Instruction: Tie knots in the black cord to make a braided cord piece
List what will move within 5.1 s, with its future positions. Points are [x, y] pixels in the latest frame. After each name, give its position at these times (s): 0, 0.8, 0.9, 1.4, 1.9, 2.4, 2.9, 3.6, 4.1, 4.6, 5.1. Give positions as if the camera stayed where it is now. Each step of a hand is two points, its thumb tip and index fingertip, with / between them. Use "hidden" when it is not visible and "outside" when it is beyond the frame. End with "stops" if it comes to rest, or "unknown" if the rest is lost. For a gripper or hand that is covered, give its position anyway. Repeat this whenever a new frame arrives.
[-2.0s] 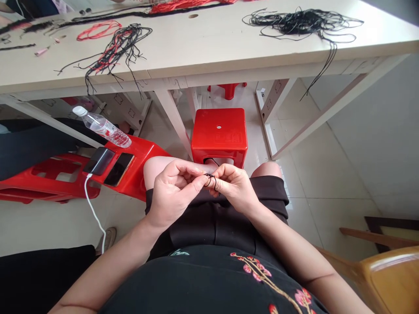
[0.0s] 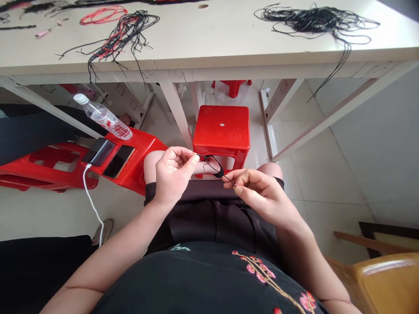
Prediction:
black cord being knotted: [209, 163] [214, 164] [213, 164] [212, 167] [216, 175] [216, 178] [213, 173] [218, 175] [218, 183] [215, 177] [217, 173]
left hand: [200, 157]/[192, 155] [210, 165]/[200, 163] [211, 166]/[201, 163] [211, 165]/[203, 162] [216, 174]/[211, 169] [214, 179]/[211, 177] [210, 175]/[198, 167] [214, 184]/[206, 178] [214, 189]/[204, 180] [220, 191]/[213, 182] [215, 173]/[211, 172]
right hand: [234, 188]/[240, 192] [215, 173]/[214, 164] [213, 174]/[213, 169] [215, 178]/[207, 176] [218, 172]/[214, 173] [219, 176]/[210, 173] [226, 170]/[225, 164] [244, 159]/[239, 163] [221, 183]/[209, 179] [229, 169]/[219, 162] [218, 183]/[219, 177]

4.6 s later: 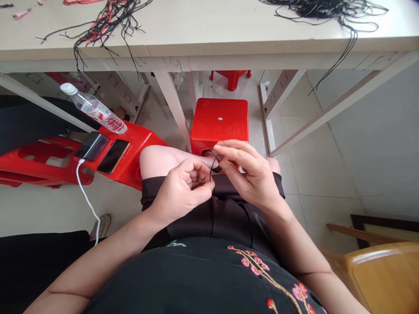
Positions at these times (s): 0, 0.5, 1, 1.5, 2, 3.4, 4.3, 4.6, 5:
black cord being knotted: [212, 172] [213, 168] [214, 164] [213, 172] [215, 172] [214, 178] [213, 182] [216, 181] [216, 176]
left hand: [216, 187]/[209, 177] [212, 168]/[208, 167] [213, 165]/[207, 166] [214, 170]/[213, 165] [212, 177]/[206, 166] [215, 179]/[203, 172] [210, 186]/[216, 172] [213, 185]/[217, 171] [216, 180]/[211, 165]
right hand: [226, 164]/[216, 156] [215, 179]/[216, 172] [214, 178]/[208, 176] [218, 177]/[212, 174] [214, 181]/[216, 175] [217, 179]/[217, 182] [216, 179]/[219, 185] [223, 176]/[223, 181] [227, 184]/[229, 166]

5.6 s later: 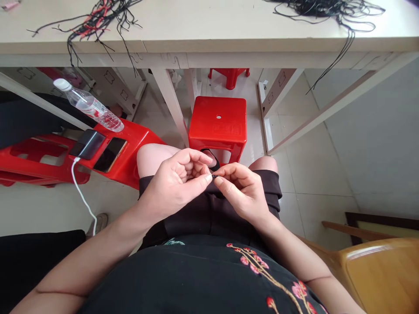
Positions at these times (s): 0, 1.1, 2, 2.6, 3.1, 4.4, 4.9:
left hand: [213, 178]/[210, 165] [209, 183]/[206, 169] [209, 182]/[200, 169] [210, 185]/[205, 174] [209, 178]/[201, 172] [206, 189]/[217, 167] [210, 189]/[212, 166]
right hand: [215, 180]/[215, 181] [214, 181]/[218, 186] [215, 181]/[216, 185] [213, 181]/[217, 186] [213, 185]/[219, 189] [212, 182]/[209, 191] [216, 183]/[214, 193]

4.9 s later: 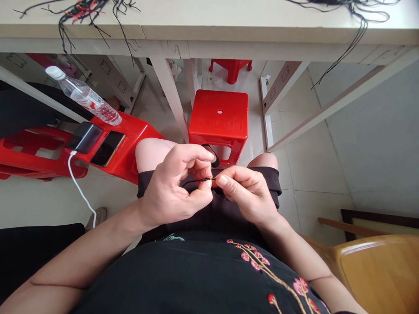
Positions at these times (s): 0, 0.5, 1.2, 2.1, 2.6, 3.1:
black cord being knotted: [211, 179] [213, 175] [215, 172] [214, 177] [213, 171] [211, 168]
left hand: [211, 185]/[214, 160] [213, 176]/[205, 164] [213, 174]/[205, 162] [212, 183]/[219, 177] [213, 173]/[206, 163] [207, 173]/[206, 160]
right hand: [218, 179]/[216, 189] [218, 179]/[217, 176] [219, 169]/[221, 178] [220, 171]/[227, 183] [220, 170]/[219, 168] [215, 169]/[218, 177]

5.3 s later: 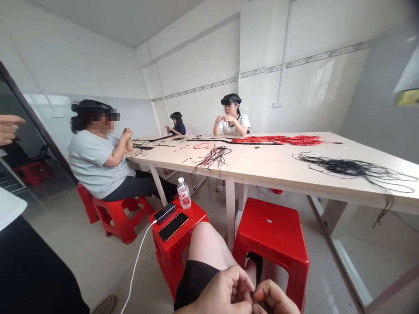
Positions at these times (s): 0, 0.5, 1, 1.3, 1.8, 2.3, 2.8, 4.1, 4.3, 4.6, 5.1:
black cord being knotted: [253, 298] [241, 303] [247, 296] [260, 274] [269, 281] [267, 284] [264, 294] [262, 291] [259, 291] [257, 288] [250, 269]
left hand: [247, 313]/[251, 292] [234, 310]/[239, 298] [245, 293]/[242, 288] [258, 271]/[253, 262] [264, 279]/[263, 267] [261, 284]/[260, 273] [258, 297]/[272, 290] [261, 298]/[263, 286] [237, 262]/[236, 250] [189, 230]/[184, 219] [185, 229]/[179, 218]

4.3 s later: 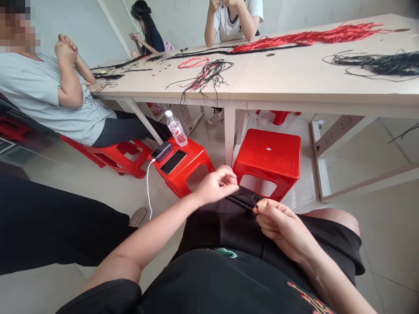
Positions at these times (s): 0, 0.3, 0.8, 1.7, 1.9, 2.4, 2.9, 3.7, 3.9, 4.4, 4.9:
black cord being knotted: [254, 207] [251, 203] [244, 189] [248, 188] [248, 187] [248, 189] [248, 188] [248, 188] [248, 188] [249, 187] [253, 184]
left hand: [232, 185]/[231, 177] [183, 165]/[176, 156] [179, 165]/[171, 156] [179, 165]/[171, 154] [180, 165]/[171, 154] [180, 165]/[170, 153] [179, 166]/[171, 153] [179, 166]/[172, 153] [179, 166]/[172, 153] [180, 165]/[172, 153] [193, 161]/[192, 153]
right hand: [257, 205]/[259, 214] [254, 199]/[254, 211] [247, 184]/[247, 196] [252, 184]/[255, 197] [252, 183]/[256, 197] [253, 185]/[256, 199] [251, 185]/[252, 197] [250, 185]/[254, 198] [250, 186]/[255, 198] [252, 185]/[251, 195] [256, 182]/[256, 190]

